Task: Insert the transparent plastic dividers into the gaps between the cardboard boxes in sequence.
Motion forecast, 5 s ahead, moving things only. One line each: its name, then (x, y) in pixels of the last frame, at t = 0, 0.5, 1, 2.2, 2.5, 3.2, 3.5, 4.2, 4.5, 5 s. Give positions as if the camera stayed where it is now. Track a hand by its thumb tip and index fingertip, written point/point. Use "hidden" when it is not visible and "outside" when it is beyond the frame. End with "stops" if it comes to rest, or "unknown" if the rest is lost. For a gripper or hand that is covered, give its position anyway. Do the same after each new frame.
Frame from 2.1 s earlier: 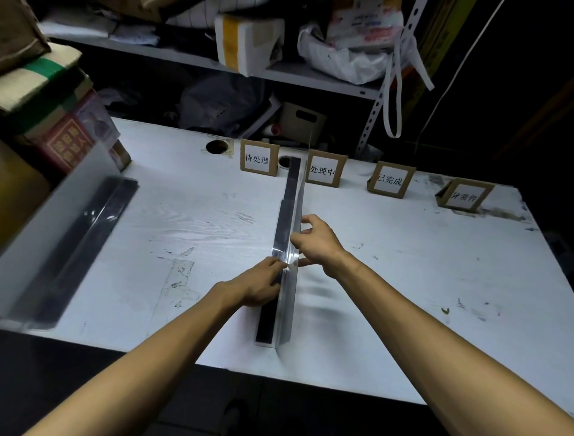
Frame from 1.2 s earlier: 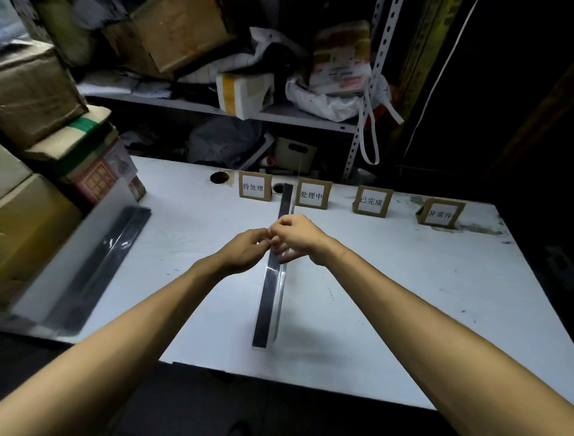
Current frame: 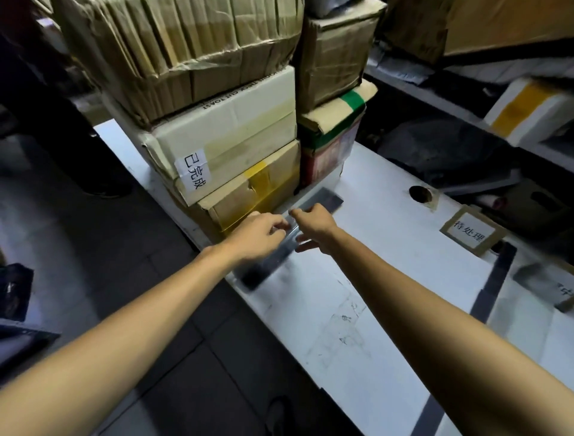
clear plastic divider with black strip: (289, 234) (291, 234) (363, 240) (573, 320) outside outside (558, 358) outside stops
left hand: (284, 226)/(292, 223) (293, 220)/(302, 219) (345, 225)/(352, 210) outside outside outside (573, 366)/outside outside outside (539, 281)/(531, 283)
right hand: (290, 211)/(300, 219) (299, 219)/(295, 225) (379, 219)/(375, 216) outside outside outside outside outside outside outside/(564, 287)

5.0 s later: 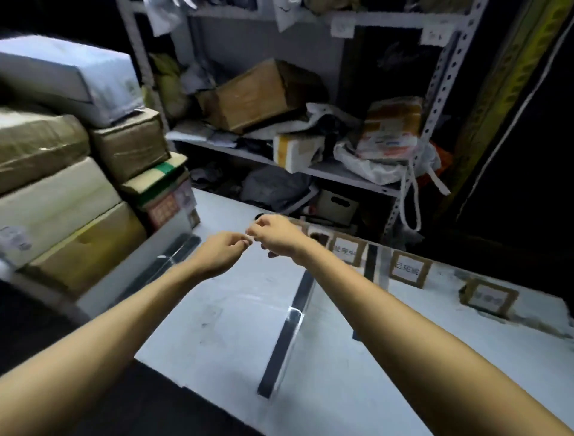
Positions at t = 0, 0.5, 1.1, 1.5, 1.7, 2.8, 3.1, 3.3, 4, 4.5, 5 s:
clear plastic divider with black strip: (148, 265) (148, 265) (136, 269) (141, 270) (151, 269) (261, 254) (332, 273) (353, 296) (351, 361) (354, 363) (360, 365)
left hand: (244, 241)/(253, 245) (100, 277)/(111, 268) (118, 273)/(120, 263) (124, 266)/(127, 270) (131, 260)/(138, 262) (283, 228)/(282, 229) (369, 266)/(356, 246) (392, 286)/(374, 267) (383, 340)/(369, 321) (388, 339)/(381, 323) (387, 330)/(383, 319)
right hand: (252, 232)/(251, 240) (114, 267)/(124, 268) (122, 259)/(132, 265) (140, 267)/(149, 262) (155, 266)/(161, 262) (281, 212)/(279, 214) (363, 237)/(356, 225) (384, 256)/(378, 247) (373, 327)/(387, 315) (373, 327)/(378, 317) (375, 326)/(376, 315)

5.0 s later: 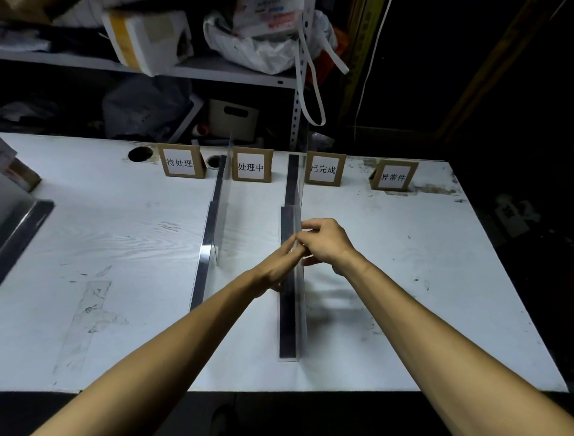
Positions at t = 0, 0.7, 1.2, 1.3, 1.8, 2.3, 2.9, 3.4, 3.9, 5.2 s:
clear plastic divider with black strip: hidden hidden hidden hidden outside outside outside outside outside (33, 260)
left hand: (312, 236)/(307, 227) (311, 239)/(310, 227) (318, 241)/(310, 232) (320, 237)/(311, 230) (295, 197)/(299, 205) (24, 209)/(56, 216) outside outside outside outside
right hand: (300, 237)/(300, 225) (299, 232)/(304, 201) (308, 237)/(306, 210) (310, 235)/(307, 215) (293, 185)/(288, 198) (27, 194)/(49, 213) outside outside outside (3, 217)/(37, 212)

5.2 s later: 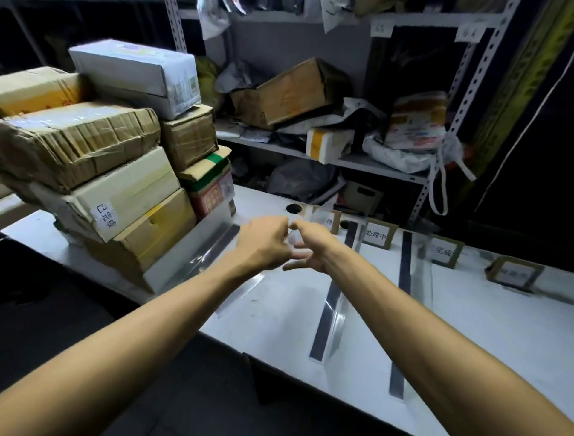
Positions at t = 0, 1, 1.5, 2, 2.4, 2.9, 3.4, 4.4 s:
clear plastic divider with black strip: (274, 256) (492, 277) (502, 284) (480, 291) (485, 287) (480, 289) stops
left hand: (290, 239)/(285, 233) (490, 275)/(496, 260) (501, 290)/(494, 275) (471, 311)/(472, 283) (486, 297)/(481, 280) (514, 251)/(506, 253) (472, 239)/(468, 248) (216, 267)/(220, 269)
right hand: (289, 230)/(290, 232) (536, 249)/(534, 229) (529, 254)/(523, 239) (495, 263)/(494, 254) (502, 262)/(500, 255) (528, 246)/(518, 245) (480, 239)/(468, 243) (243, 253)/(245, 260)

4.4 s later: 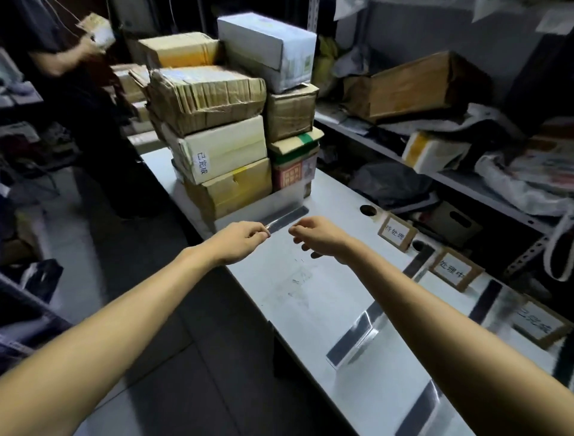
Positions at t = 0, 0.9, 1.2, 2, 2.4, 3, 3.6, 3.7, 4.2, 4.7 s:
clear plastic divider with black strip: (265, 216) (271, 233) (271, 232) (333, 241) (377, 208) (448, 289) (571, 398) outside outside outside
left hand: (266, 232)/(271, 236) (259, 206)/(264, 206) (265, 209)/(266, 213) (310, 188)/(338, 170) (352, 177)/(361, 175) (524, 297)/(507, 282) (563, 401)/outside outside outside outside
right hand: (294, 229)/(294, 237) (263, 202)/(262, 210) (269, 205)/(269, 208) (330, 198)/(324, 199) (375, 190)/(390, 186) (516, 275)/(528, 267) outside outside outside outside

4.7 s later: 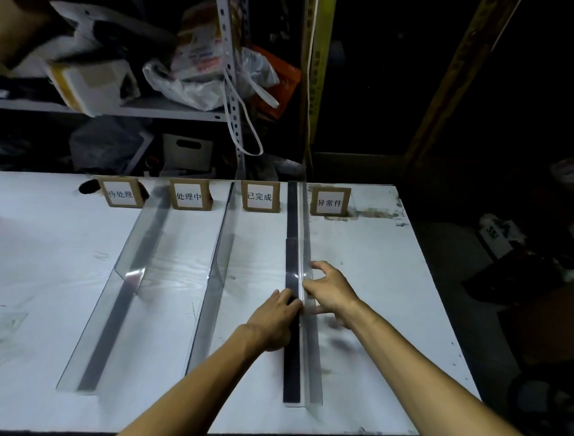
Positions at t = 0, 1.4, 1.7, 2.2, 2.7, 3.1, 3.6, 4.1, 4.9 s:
clear plastic divider with black strip: (300, 319) (304, 334) stops
clear plastic divider with black strip: hidden outside outside outside outside outside outside outside (73, 226)
left hand: (286, 321)/(297, 307) (182, 236)/(198, 231) outside outside outside outside outside outside outside
right hand: (304, 282)/(307, 263) (181, 212)/(174, 221) outside outside outside outside outside outside outside/(32, 157)

